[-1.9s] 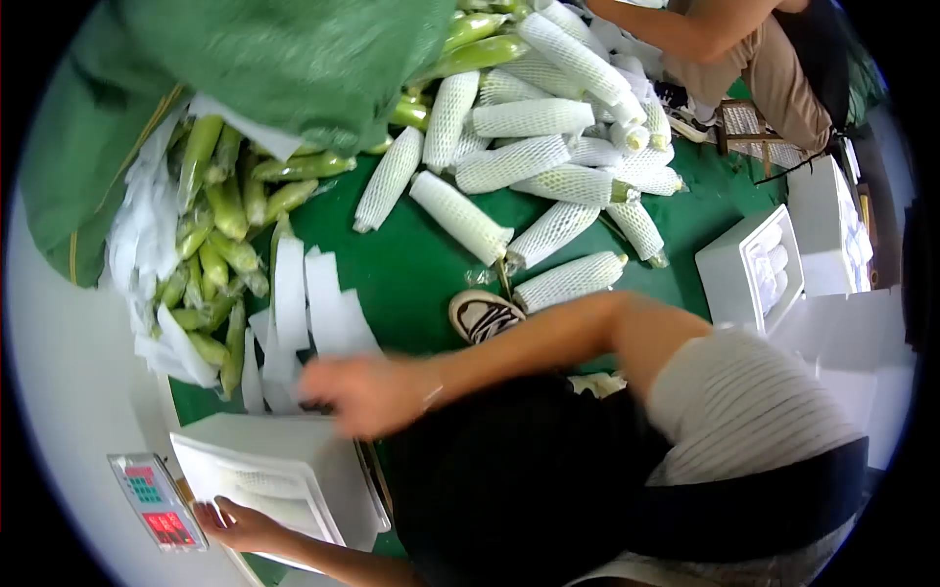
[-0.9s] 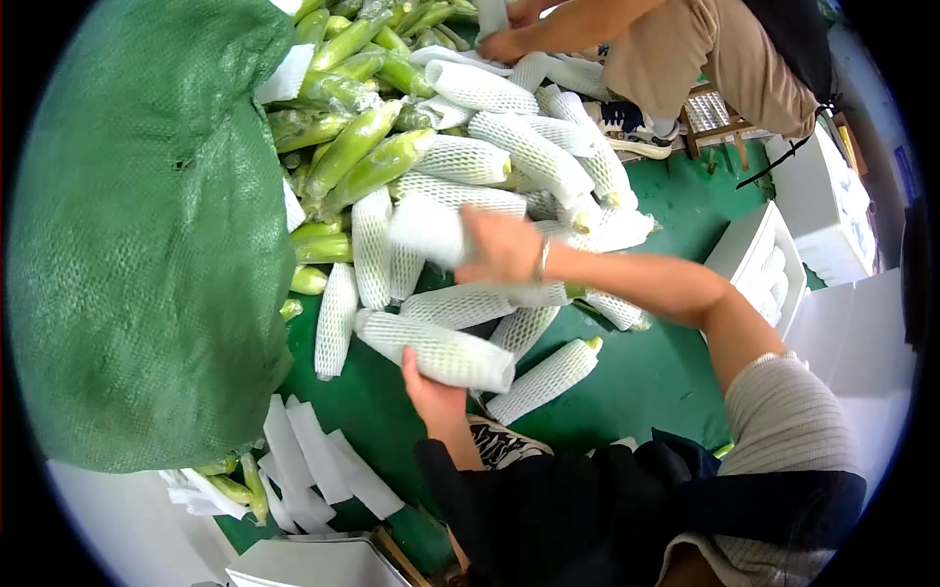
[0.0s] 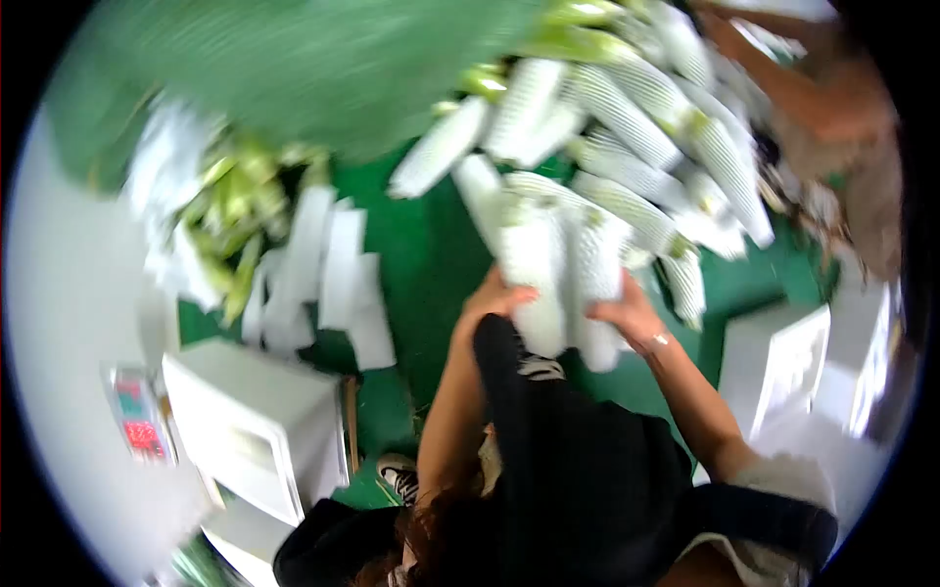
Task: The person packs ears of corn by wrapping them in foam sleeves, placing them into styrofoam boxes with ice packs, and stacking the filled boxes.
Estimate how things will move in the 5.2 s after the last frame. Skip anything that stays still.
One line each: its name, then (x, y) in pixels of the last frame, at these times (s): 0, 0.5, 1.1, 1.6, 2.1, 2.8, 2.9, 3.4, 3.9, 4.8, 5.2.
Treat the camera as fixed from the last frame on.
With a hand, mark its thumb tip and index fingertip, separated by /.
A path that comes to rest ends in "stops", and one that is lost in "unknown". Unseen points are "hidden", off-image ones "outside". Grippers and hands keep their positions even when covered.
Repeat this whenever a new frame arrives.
corn ear in foam sleeve: (532, 276) (213, 491) (237, 432) (238, 440) (238, 448) stops
corn ear in foam sleeve: (596, 286) (213, 454) (239, 404) (239, 404) (239, 404) (239, 404) (239, 404) (239, 404) (239, 404) (210, 514) (234, 514)
corn ear in foam sleeve: hidden hidden hidden hidden (229, 448) (229, 448) (229, 448) (229, 402) (233, 432) hidden hidden
corn ear in foam sleeve: hidden hidden (559, 242) (565, 258) (230, 451) (344, 334) (467, 256) (569, 261) (468, 248) (229, 462) (236, 416)
left hand: (532, 294)/(524, 260) (197, 486)/(199, 466) (221, 426)/(204, 429) (230, 538)/(218, 528) (251, 511)/(238, 510) (253, 509)/(239, 504) (250, 481)/(225, 476) (224, 394)/(205, 401) (431, 318)/(384, 282) (228, 521)/(213, 517) (271, 539)/(232, 524)
right hand: (591, 311)/(599, 263) (214, 479)/(206, 426) (486, 301)/(479, 247) (601, 286)/(594, 216) (245, 493)/(218, 431) (362, 387)/(345, 308) (486, 299)/(484, 232) (587, 298)/(596, 245) (493, 287)/(467, 264) (222, 483)/(239, 472) (260, 454)/(225, 430)

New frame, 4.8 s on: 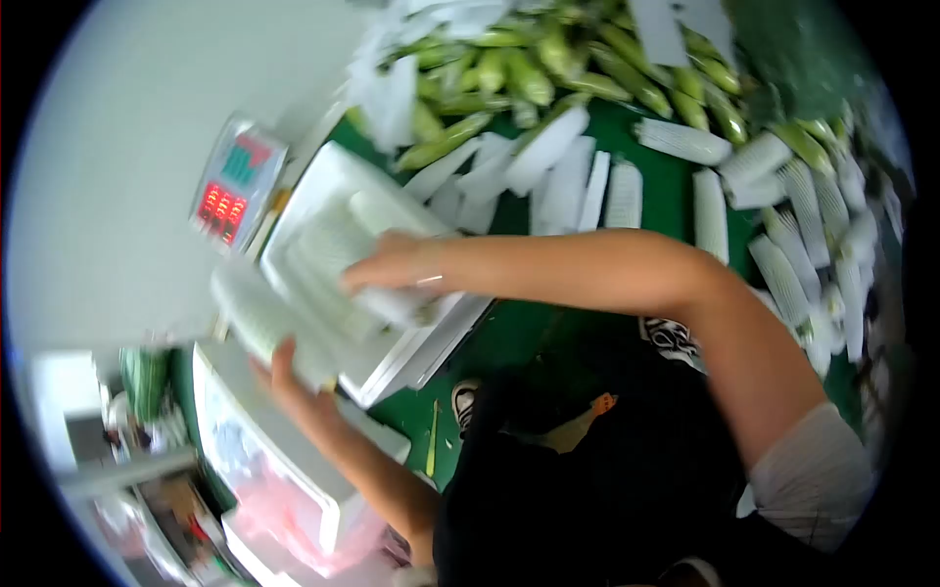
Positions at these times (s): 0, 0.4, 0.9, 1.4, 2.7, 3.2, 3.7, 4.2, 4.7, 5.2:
corn ear in foam sleeve: (272, 323) (344, 333) (668, 235) (717, 223) (717, 223) (717, 223) (717, 223) (717, 223) hidden hidden
corn ear in foam sleeve: (374, 271) (384, 240) stops
corn ear in foam sleeve: (709, 216) (709, 216) (723, 209) (318, 257) hidden (354, 257) (354, 257) (354, 257) (354, 257) (329, 239)
corn ear in foam sleeve: hidden (795, 270) hidden hidden (779, 274) (780, 281) (759, 293) (759, 280) hidden hidden
corn ear in foam sleeve: hidden hidden hidden hidden hidden hidden (802, 252) (791, 245) (623, 210) (415, 215)
left hand: (287, 346)/(255, 333) (361, 396)/(297, 352) (666, 275)/(659, 234) (298, 288)/(287, 280) (361, 451)/(350, 442) (383, 442)/(381, 437) (420, 388)/(418, 388) (421, 385)/(419, 386) (378, 371)/(374, 367) (377, 291)/(376, 269)
right hand: (344, 291)/(362, 295) (470, 273)/(448, 220) (715, 239)/(739, 208) (337, 288)/(349, 244) (771, 296)/(793, 260) (787, 324)/(802, 291) (775, 341)/(790, 311) (788, 279)/(811, 258) (649, 274)/(634, 170) (400, 256)/(384, 222)

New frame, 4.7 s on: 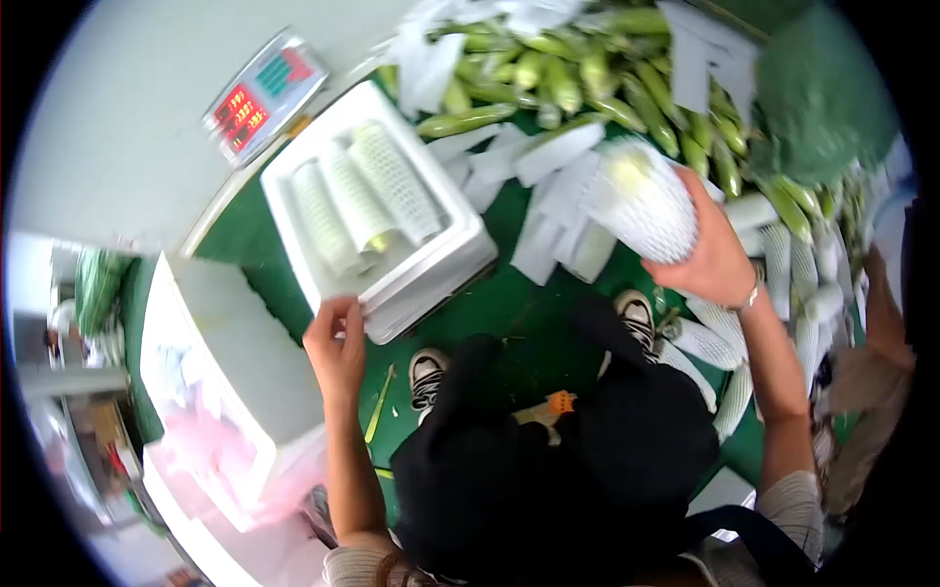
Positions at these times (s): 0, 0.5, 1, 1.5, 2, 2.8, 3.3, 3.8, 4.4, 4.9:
white ice pack: hidden hidden hidden hidden hidden hidden hidden (195, 331) (386, 243) (386, 243)
corn ear in foam sleeve: (394, 182) (394, 182) (394, 182) (394, 182) (375, 159) (391, 161) stops
corn ear in foam sleeve: (355, 198) (336, 172) (343, 177) (349, 182) stops
corn ear in foam sleeve: (643, 201) (443, 161) (418, 253) (400, 258) (410, 249) (432, 236) stops
left hand: (356, 309)/(353, 304) (372, 233)/(378, 211) (345, 207)/(336, 193) (390, 236)/(378, 242) (392, 161)/(386, 182) (231, 419)/(220, 417) (290, 459)/(283, 429) (195, 368)/(181, 311) (375, 249)/(357, 206) (334, 270)/(341, 264)
right hand: (655, 262)/(662, 168) (425, 189)/(408, 161) (358, 280)/(365, 259) (431, 212)/(430, 206) (430, 227)/(432, 225) (419, 230)/(408, 231) (710, 238)/(707, 232) (643, 250)/(642, 241) (430, 189)/(448, 145) (423, 183)/(435, 178)

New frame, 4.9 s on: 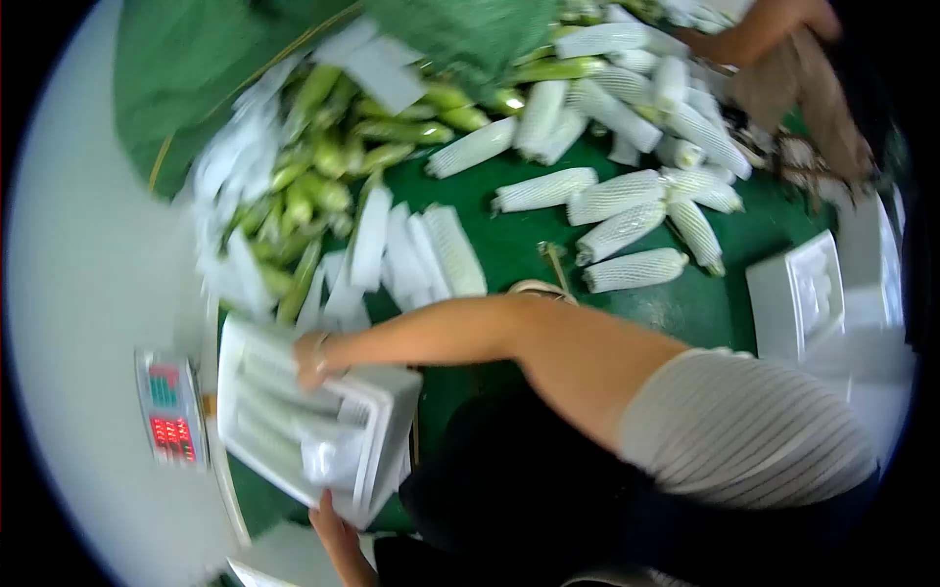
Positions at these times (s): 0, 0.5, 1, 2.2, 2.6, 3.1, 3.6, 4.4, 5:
white styrofoam box: (316, 418) (339, 384) (336, 389) (785, 231) (832, 275) (837, 283) (828, 276) stops
white ice pack: (332, 452) (364, 453) (340, 474) (867, 296) (867, 296) (867, 296) hidden hidden hidden
left hand: (324, 489)/(326, 478) (345, 474)/(340, 470) (330, 476)/(344, 474) (817, 242)/(801, 187) (555, 220)/(534, 175) (418, 341)/(419, 326) (437, 383)/(424, 356) outside unknown
right hand: (309, 381)/(314, 365) (379, 458)/(350, 428) (368, 453)/(347, 450) (829, 285)/(820, 287) (860, 319)/(858, 321) (841, 314)/(862, 319) (832, 334)/(846, 319) (396, 390)/(369, 374) (439, 268)/(428, 252)

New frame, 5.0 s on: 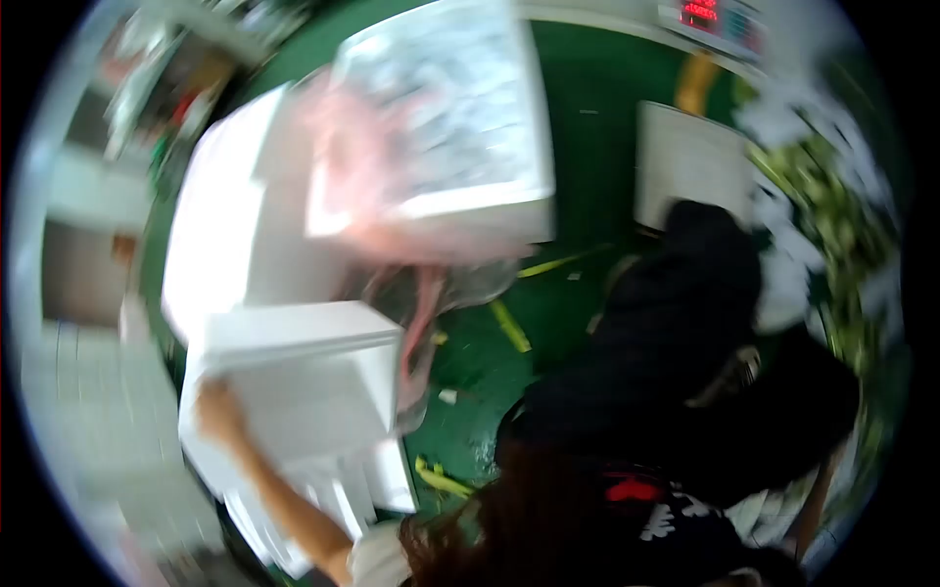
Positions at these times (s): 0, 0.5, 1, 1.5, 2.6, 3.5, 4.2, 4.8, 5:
white styrofoam box: (294, 389) (790, 127) (719, 169) (716, 162) stops
corn ear in foam sleeve: (765, 440) (765, 440) (765, 440) (765, 440) (765, 440) (765, 440) (765, 440) (759, 421) (751, 424)
corn ear in foam sleeve: hidden hidden (820, 403) (824, 393) (780, 460) (700, 145) hidden hidden hidden
corn ear in foam sleeve: (725, 453) (725, 453) (725, 453) (725, 453) (746, 472) (788, 174) hidden hidden hidden
corn ear in foam sleeve: hidden hidden hidden (728, 506) (728, 506) (728, 506) (735, 500) (733, 483) (737, 486)
right hand: (819, 318)/(825, 312) (803, 437)/(806, 437) (790, 433)/(804, 430) (801, 398)/(799, 407) (747, 474)/(745, 466) (796, 196)/(782, 179) (720, 497)/(732, 514) (723, 485)/(736, 491) (744, 482)/(738, 489)

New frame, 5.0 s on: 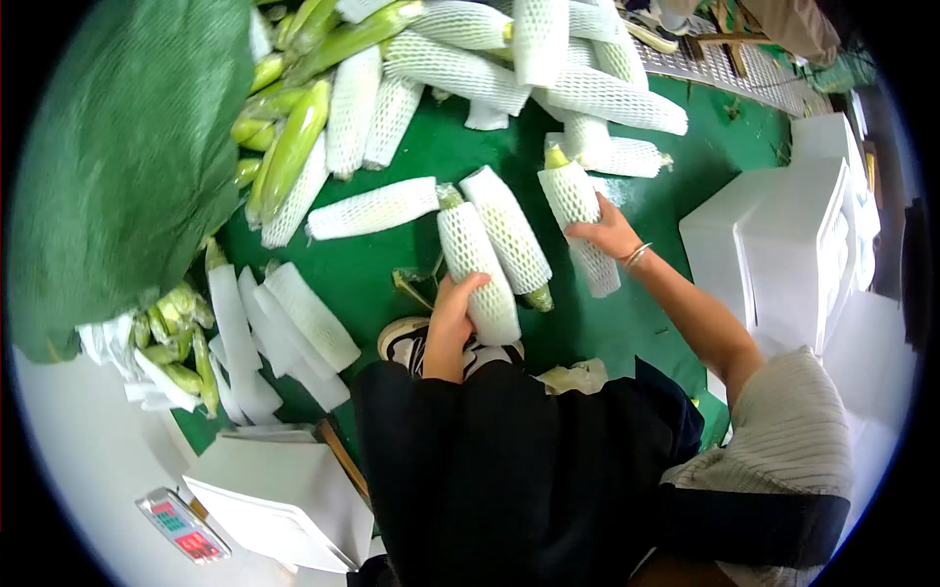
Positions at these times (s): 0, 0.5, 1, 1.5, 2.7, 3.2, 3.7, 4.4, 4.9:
corn ear in foam sleeve: (374, 208) (374, 208) (374, 208) (374, 208) (374, 208) (374, 208) (374, 208) (425, 241) (406, 264)
corn ear in foam sleeve: (477, 271) (269, 378) (275, 542) hidden hidden (280, 549) (280, 549) (271, 545) (270, 544)
corn ear in foam sleeve: (577, 223) (253, 354) (260, 519) (249, 499) hidden (240, 505) (237, 505) (242, 512) hidden
corn ear in foam sleeve: (507, 232) (198, 340) hidden hidden hidden (255, 519) (255, 519) (255, 519) hidden
corn ear in foam sleeve: hidden hidden hidden hidden (427, 198) (352, 280) (374, 270) (373, 169) (373, 169)
left hand: (484, 276)/(482, 262) (277, 454)/(270, 409) (261, 553)/(259, 536) (261, 512)/(237, 512) (303, 566)/(278, 561) (296, 503)/(251, 501) (277, 502)/(246, 499) (295, 545)/(264, 557) (278, 568)/(262, 557)
right hand: (571, 229)/(580, 203) (282, 426)/(246, 359) (259, 545)/(245, 507) (254, 499)/(227, 499) (479, 220)/(474, 206) (432, 317)/(436, 306) (472, 320)/(458, 287) (479, 261)/(470, 218) (455, 292)/(452, 253)

